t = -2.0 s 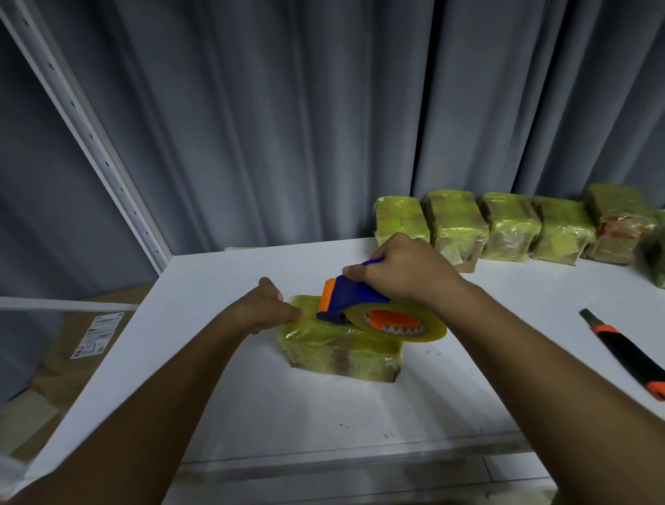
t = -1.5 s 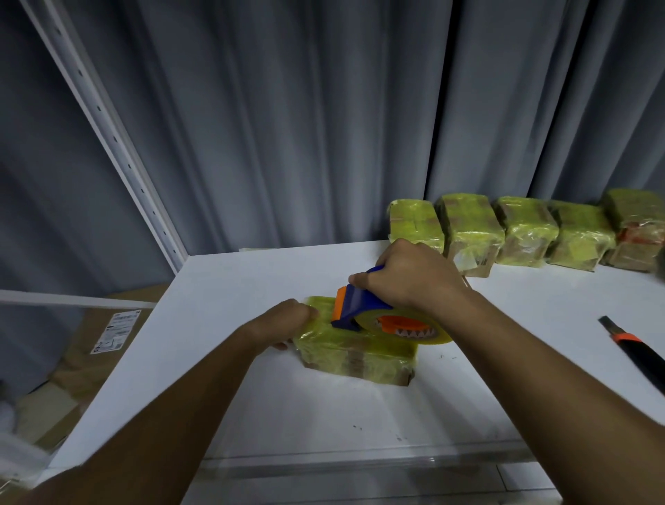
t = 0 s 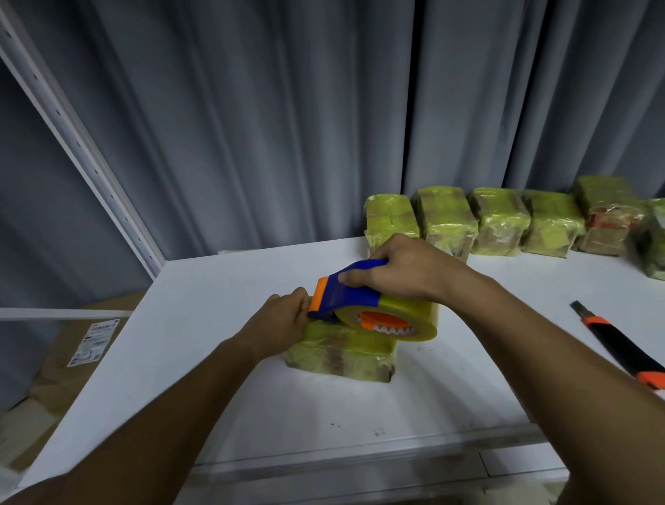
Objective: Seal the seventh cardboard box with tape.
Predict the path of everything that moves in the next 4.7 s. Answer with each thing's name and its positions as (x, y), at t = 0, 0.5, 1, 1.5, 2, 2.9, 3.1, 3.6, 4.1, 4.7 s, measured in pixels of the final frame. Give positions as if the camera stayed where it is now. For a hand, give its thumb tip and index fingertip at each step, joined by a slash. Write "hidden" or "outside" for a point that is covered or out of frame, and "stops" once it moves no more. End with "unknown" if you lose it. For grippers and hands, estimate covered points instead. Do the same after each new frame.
blue and orange tape dispenser with yellow tape roll: (374, 307) (405, 310) (407, 310) (437, 315) (436, 322) (483, 339) (482, 340) (488, 345) (502, 350) (474, 342)
left hand: (308, 303)/(306, 313) (318, 305)/(308, 314) (328, 308)/(316, 319) (334, 308)/(317, 317) (354, 310)/(336, 322) (370, 308)/(359, 301) (390, 315)/(365, 312) (393, 315)/(378, 324) stops
right hand: (339, 269)/(368, 286) (373, 269)/(399, 291) (374, 268)/(397, 288) (409, 269)/(428, 291) (407, 280)/(423, 299) (457, 301)/(470, 320) (458, 302)/(470, 323) (476, 303)/(481, 327) (476, 316)/(489, 335) (432, 306)/(455, 316)

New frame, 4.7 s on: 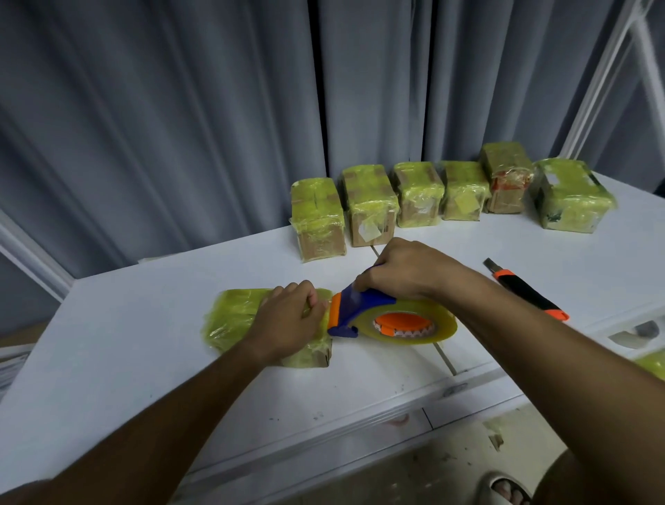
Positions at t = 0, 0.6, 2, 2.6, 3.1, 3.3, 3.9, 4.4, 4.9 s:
blue and orange tape dispenser with yellow tape roll: (392, 312) (388, 314) (397, 299) (324, 296) (316, 300) (318, 298) (325, 299) (327, 303) (327, 306)
left hand: (323, 297)/(310, 309) (322, 297)/(311, 308) (320, 336)/(308, 324) (268, 337)/(286, 303) (253, 293)/(273, 294) (256, 292)/(272, 291) (263, 301)/(269, 305) (256, 307)/(267, 316) (243, 312)/(249, 326)
right hand: (349, 284)/(374, 290) (347, 283)/(372, 288) (361, 262)/(377, 274) (301, 257)/(305, 270) (301, 261)/(301, 270) (302, 259)/(301, 268) (309, 262)/(307, 273) (313, 264)/(311, 275) (308, 269)/(306, 279)

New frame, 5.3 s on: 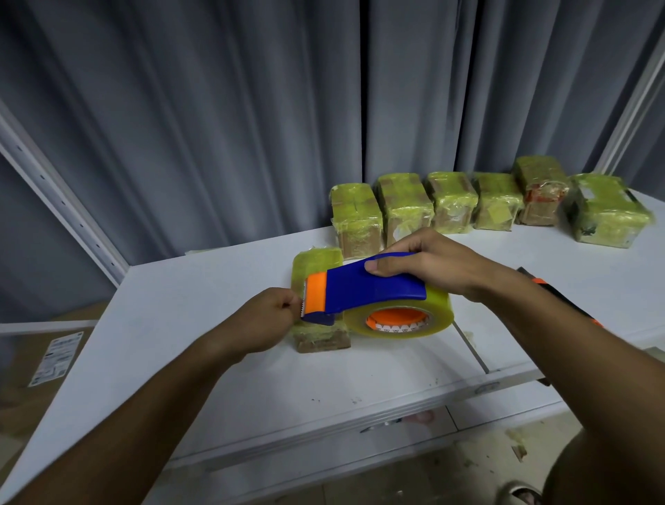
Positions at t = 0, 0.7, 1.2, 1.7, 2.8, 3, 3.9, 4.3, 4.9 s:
small cardboard box wrapped in yellow tape: (320, 303) (320, 303) (320, 303) (320, 303) (323, 294) (322, 294) (322, 294) (326, 291) (324, 289)
blue and orange tape dispenser with yellow tape roll: (380, 297) (402, 295) (397, 304) (401, 307) (402, 308) (400, 309) (415, 312) (403, 308) (403, 307)
left hand: (294, 301)/(300, 320) (295, 302)/(274, 331) (299, 314)/(270, 333) (305, 313)/(264, 335) (319, 330)/(318, 303) (322, 323)/(325, 301) (341, 325)/(343, 303) (339, 318)/(346, 306) (345, 320)/(342, 306)
right hand: (371, 262)/(367, 276) (379, 264)/(387, 280) (374, 272)/(380, 286) (378, 276)/(388, 292) (379, 275)/(390, 294) (379, 276)/(385, 292) (390, 289)/(399, 298) (371, 291)/(395, 293) (374, 287)/(397, 300)

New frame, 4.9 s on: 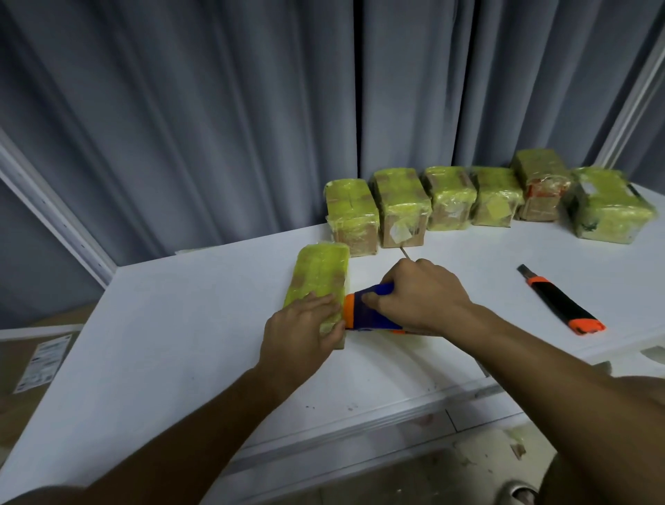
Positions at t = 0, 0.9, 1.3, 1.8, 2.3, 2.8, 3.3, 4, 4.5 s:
small cardboard box wrapped in yellow tape: (318, 292) (312, 292) (299, 291) (311, 287) (317, 309) stops
blue and orange tape dispenser with yellow tape roll: (400, 310) (414, 315) (407, 314) (397, 304) (381, 295) (376, 297) (379, 310) (399, 312) (394, 317)
left hand: (340, 324)/(337, 309) (289, 320)/(298, 279) (314, 324)/(327, 274) (317, 338)/(318, 299) (299, 307)/(317, 303) (314, 298)/(324, 301) (299, 307)/(305, 324) (289, 318)/(264, 336) (287, 328)/(261, 336)
right hand: (369, 289)/(394, 302) (378, 283)/(404, 298) (373, 282)/(393, 300) (373, 266)/(378, 280) (366, 257)/(364, 270) (363, 261)/(360, 275) (371, 277)/(366, 292) (377, 281)/(383, 296) (369, 285)/(378, 301)

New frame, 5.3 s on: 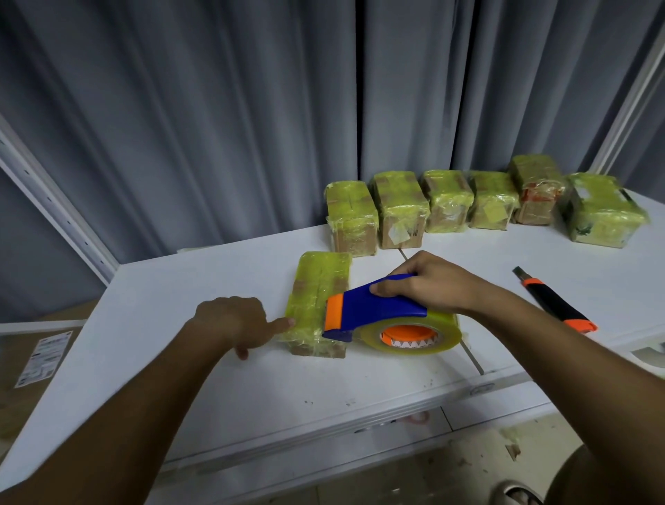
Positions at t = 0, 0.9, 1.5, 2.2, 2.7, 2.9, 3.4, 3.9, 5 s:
small cardboard box wrapped in yellow tape: (317, 304) (320, 304) (319, 304) (326, 300) (328, 302) (328, 301) (328, 299) (330, 299) (313, 273)
blue and orange tape dispenser with yellow tape roll: (393, 315) (392, 319) (391, 320) (391, 324) (426, 321) (414, 325) (412, 306) (405, 304) (395, 297)
left hand: (295, 319)/(254, 338) (302, 338)/(293, 325) (294, 343)/(280, 324) (320, 326)/(327, 285) (327, 323)/(324, 289) (323, 324)/(325, 290) (338, 321)/(328, 292) (351, 328)/(350, 294) (347, 293)/(327, 281)
right hand: (368, 282)/(380, 300) (369, 284)/(381, 305) (370, 285)/(383, 306) (375, 288)/(388, 311) (400, 297)/(414, 313) (381, 300)/(400, 306) (390, 282)/(410, 288) (378, 283)/(398, 290) (361, 312)/(368, 291)

